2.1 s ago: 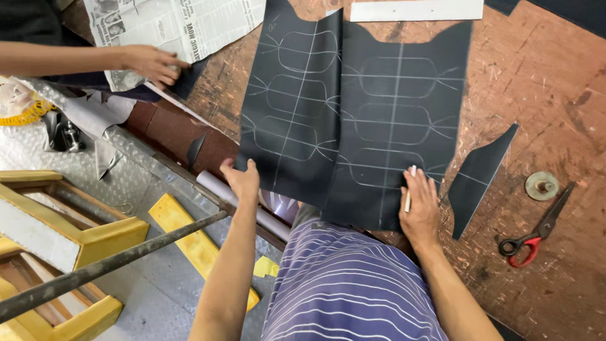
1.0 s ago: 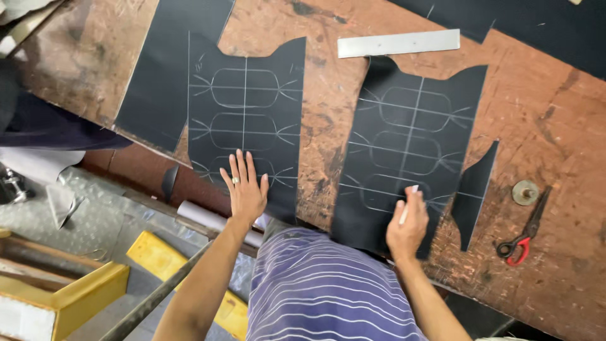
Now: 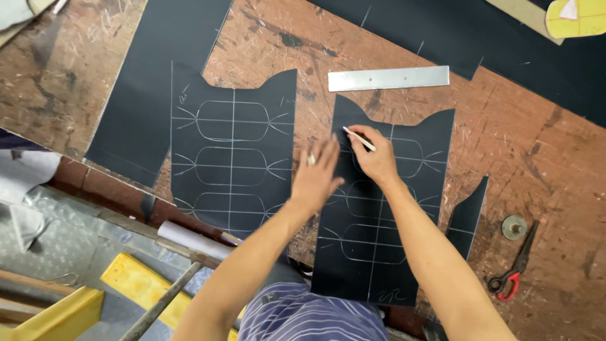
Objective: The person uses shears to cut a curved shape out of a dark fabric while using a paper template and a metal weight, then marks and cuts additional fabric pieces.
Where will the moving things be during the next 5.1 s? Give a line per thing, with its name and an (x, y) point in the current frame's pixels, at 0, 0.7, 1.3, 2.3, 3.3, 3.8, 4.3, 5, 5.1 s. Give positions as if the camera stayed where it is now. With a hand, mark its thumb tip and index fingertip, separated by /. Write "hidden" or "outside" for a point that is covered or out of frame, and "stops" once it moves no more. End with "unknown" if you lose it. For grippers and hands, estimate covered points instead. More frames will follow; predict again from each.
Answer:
black fabric panel with chalk pattern: (232, 158) (232, 158) (232, 158) (232, 158) (238, 175) (306, 209) (310, 201) (314, 175) (319, 169)
black fabric panel with chalk pattern: (381, 208) (379, 206) (346, 195) (336, 201) (336, 201) (355, 237) (337, 265) (365, 153) (365, 149)
white marking pencil: (360, 139) (360, 138) (438, 161) (441, 140) (480, 148) stops
left hand: (341, 182)/(335, 145) (336, 177)/(329, 129) (336, 125)/(337, 92) (408, 191)/(413, 142) (278, 203)/(271, 182) (282, 197)/(260, 170) (268, 190)/(259, 172) (279, 157)/(271, 154) (279, 154)/(273, 151)
right hand: (353, 137)/(352, 129) (351, 137)/(353, 133) (431, 160)/(428, 154) (441, 143)/(432, 139) (402, 261)/(415, 245) (358, 246)/(360, 240) (353, 224)/(370, 221) (340, 223)/(348, 223) (336, 231)/(341, 225)

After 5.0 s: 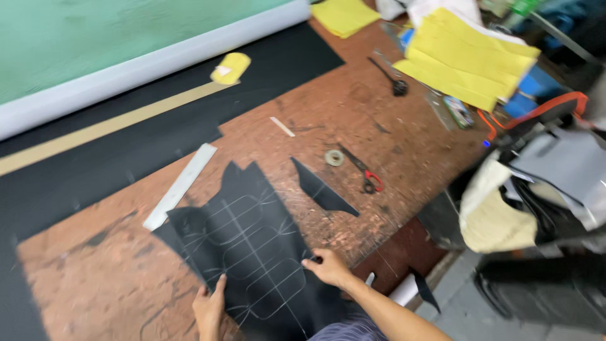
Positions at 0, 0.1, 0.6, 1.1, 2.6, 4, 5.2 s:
black fabric panel with chalk pattern: (254, 258) (252, 251) (262, 244) (256, 241) outside stops
black fabric panel with chalk pattern: (270, 204) (269, 201) (283, 195) (275, 204) outside outside hidden
small curved black fabric scrap: (320, 189) (320, 189) (320, 189) (320, 189) (320, 189) (342, 197) (345, 192)
left hand: (222, 278)/(218, 282) (222, 276)/(218, 279) (249, 288)/(244, 285) (232, 303)/(233, 301) (335, 245)/(320, 239) (364, 216)/(331, 218) (361, 217)/(340, 211)
right hand: (303, 261)/(312, 253) (308, 269)/(311, 260) (335, 217)/(327, 210) (300, 257)/(304, 254) (484, 221)/(480, 205) outside (510, 127)/(531, 108)

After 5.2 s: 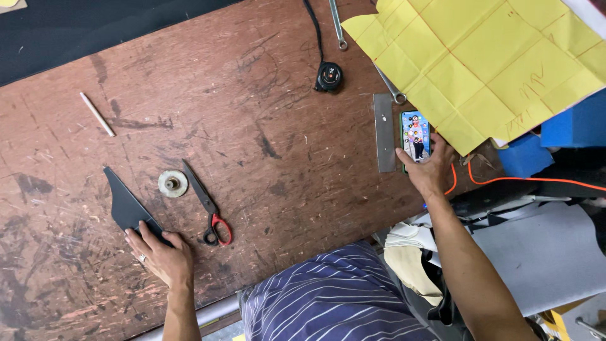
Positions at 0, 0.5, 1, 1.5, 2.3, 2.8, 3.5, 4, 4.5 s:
white marking pencil: (97, 114) (97, 114) (97, 114) (97, 114) (97, 114) (77, 97) (197, 193) (394, 78) outside
small curved black fabric scrap: (133, 210) (120, 212) (122, 215) (176, 301) (166, 340) hidden hidden hidden hidden
red and black shears: (210, 208) (210, 208) (210, 208) (323, 139) (352, 89) stops
round metal weight: (172, 184) (172, 184) (172, 184) (172, 184) (172, 184) (172, 184) (200, 181) (398, 90) (429, 10)
short shiny metal ruler: outside outside outside outside outside outside (27, 167) (292, 105) (381, 17)
left hand: (165, 233)/(138, 223) (159, 234)/(129, 225) (150, 233)/(123, 221) (175, 312)/(164, 314) (19, 263)/outside outside (74, 204)/(57, 195) (319, 152)/(304, 131) (417, 80)/(395, 51)
right hand: (399, 153)/(432, 136) (391, 152)/(420, 137) (238, 210)/(245, 177) (319, 141)/(321, 116) (252, 146)/(250, 132) (90, 110)/(83, 86) (208, 190)/(195, 180) (389, 82)/(391, 76) (426, 0)/outside

